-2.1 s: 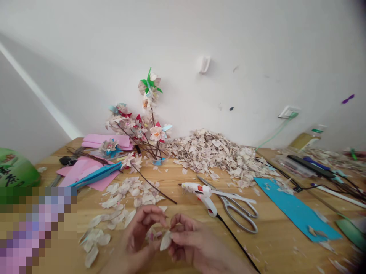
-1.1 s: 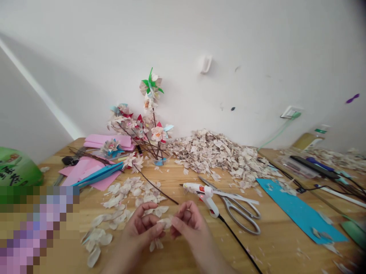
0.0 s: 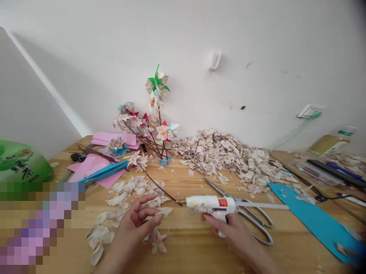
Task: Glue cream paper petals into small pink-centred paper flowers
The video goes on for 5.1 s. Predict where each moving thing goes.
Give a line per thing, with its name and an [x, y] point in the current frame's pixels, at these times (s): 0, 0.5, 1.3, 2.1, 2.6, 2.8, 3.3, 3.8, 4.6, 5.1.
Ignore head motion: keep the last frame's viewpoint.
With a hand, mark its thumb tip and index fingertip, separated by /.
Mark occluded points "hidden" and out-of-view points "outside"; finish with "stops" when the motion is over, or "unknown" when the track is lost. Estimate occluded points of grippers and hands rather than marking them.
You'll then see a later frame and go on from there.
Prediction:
white hot glue gun: [213, 205] [209, 221] [209, 223] [207, 218] [210, 195] stops
pink-centred cream paper flower: [158, 241] [158, 241] [158, 241] [158, 241] [158, 241] [158, 241] [158, 243] [181, 223] [187, 225] [186, 228]
cream paper petal: [164, 212] [165, 211] [165, 212] [166, 215] [158, 206] [156, 204] [155, 204] [160, 211] [163, 219] [170, 227]
left hand: [162, 215]/[155, 197] [162, 215]/[155, 198] [163, 216]/[156, 199] [164, 217]/[157, 200] [156, 207]/[150, 193] [153, 205]/[147, 191] [152, 204]/[145, 190] [158, 213]/[151, 197] [163, 218]/[158, 203] [166, 227]/[162, 210]
right hand: [205, 215]/[200, 212] [199, 232]/[195, 222] [200, 232]/[198, 224] [201, 226]/[198, 217] [208, 201]/[208, 197] [224, 220]/[228, 212] [171, 239]/[159, 233] [183, 222]/[191, 211] [194, 230]/[193, 216] [192, 232]/[191, 221]

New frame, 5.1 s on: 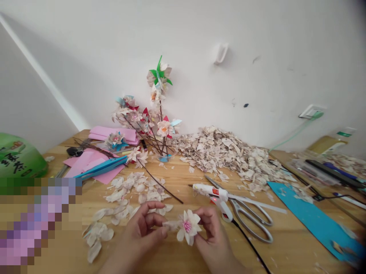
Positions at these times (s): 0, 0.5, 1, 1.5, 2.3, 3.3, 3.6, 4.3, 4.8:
pink-centred cream paper flower: [188, 227] [184, 230] [182, 230] [183, 231] [184, 219] [184, 210] [183, 213] stops
left hand: [168, 226]/[163, 207] [170, 229]/[166, 210] [172, 229]/[167, 210] [173, 231]/[168, 211] [163, 251]/[164, 202] [163, 236]/[157, 194] [164, 231]/[152, 197] [160, 252]/[154, 199] [160, 256]/[154, 201]
right hand: [193, 230]/[193, 219] [192, 233]/[188, 222] [190, 234]/[186, 223] [190, 235]/[187, 223] [190, 226]/[195, 211] [179, 224]/[190, 206] [178, 226]/[187, 209] [185, 222]/[190, 202] [185, 219]/[190, 201]

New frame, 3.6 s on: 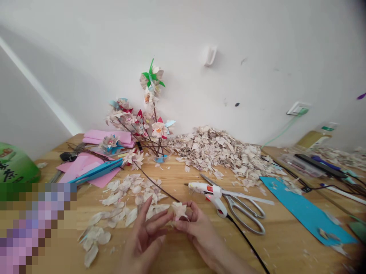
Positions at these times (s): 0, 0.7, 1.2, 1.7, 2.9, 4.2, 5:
pink-centred cream paper flower: [179, 212] [179, 215] [179, 215] [190, 200] [177, 212] [177, 227] [177, 227]
left hand: [160, 230]/[148, 198] [157, 251]/[151, 200] [157, 255]/[151, 202] [134, 194]/[121, 177] [138, 214]/[151, 187] [142, 207]/[146, 182] [121, 185]/[119, 174]
right hand: [174, 224]/[183, 207] [181, 221]/[186, 201] [182, 217]/[185, 199] [187, 206]/[191, 192] [187, 220]/[178, 203] [191, 207]/[188, 199] [156, 206]/[137, 194]

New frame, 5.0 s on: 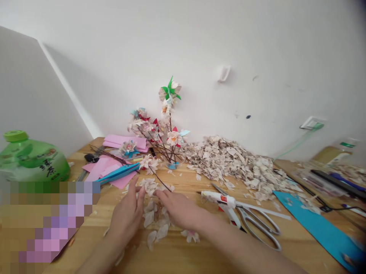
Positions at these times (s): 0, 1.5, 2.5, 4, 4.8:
brown twig with a single paper flower: [161, 182] [160, 178] [167, 177] [169, 179] [169, 179]
left hand: [143, 187]/[139, 176] [132, 196]/[142, 184] [147, 196]/[154, 184] [123, 212]/[132, 183] [128, 196]/[125, 185]
right hand: [171, 210]/[154, 196] [166, 191]/[154, 178] [171, 184]/[164, 173] [143, 213]/[139, 199] [143, 198]/[152, 186]

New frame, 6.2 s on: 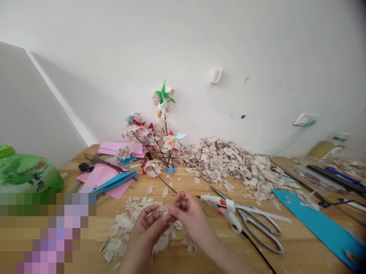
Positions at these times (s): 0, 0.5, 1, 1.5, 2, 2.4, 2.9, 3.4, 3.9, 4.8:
white hot glue gun: [221, 202] [221, 202] [221, 202] [221, 202] [221, 202] [221, 202] [221, 202] [221, 202] [221, 203] [216, 235]
cream paper petal: [168, 214] [169, 215] [171, 220] [171, 222] [172, 223] [172, 222] [174, 224] [173, 223] [174, 222] [171, 215]
left hand: [167, 214]/[156, 208] [170, 215]/[157, 205] [172, 218]/[159, 207] [170, 219]/[160, 206] [171, 221]/[160, 208] [171, 219]/[160, 208] [172, 222]/[160, 210] [172, 220]/[160, 208] [174, 221]/[161, 210] [170, 216]/[156, 207]
right hand: [168, 207]/[177, 202] [172, 204]/[182, 203] [172, 212]/[183, 207] [176, 220]/[185, 205] [178, 221]/[186, 206] [177, 218]/[188, 207] [177, 219]/[190, 211] [213, 232]/[214, 231] [221, 216]/[220, 206] [201, 239]/[203, 247]

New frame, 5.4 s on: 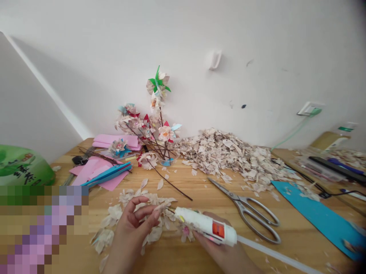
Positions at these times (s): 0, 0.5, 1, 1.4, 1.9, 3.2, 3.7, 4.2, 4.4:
white hot glue gun: [207, 226] [207, 228] [207, 222] [206, 218] [218, 194] stops
pink-centred cream paper flower: [186, 232] [186, 232] [186, 232] [186, 232] [186, 232] [191, 230] [193, 239] [189, 243] [187, 245]
cream paper petal: [162, 205] [163, 207] [163, 209] [161, 208] [157, 207] [161, 210] [168, 219] stops
left hand: [160, 208]/[147, 201] [162, 209]/[148, 202] [162, 209]/[148, 201] [162, 209]/[148, 201] [160, 206]/[147, 200] [162, 210]/[148, 202] [167, 219]/[156, 206] [167, 218]/[155, 204] [167, 216]/[155, 203]

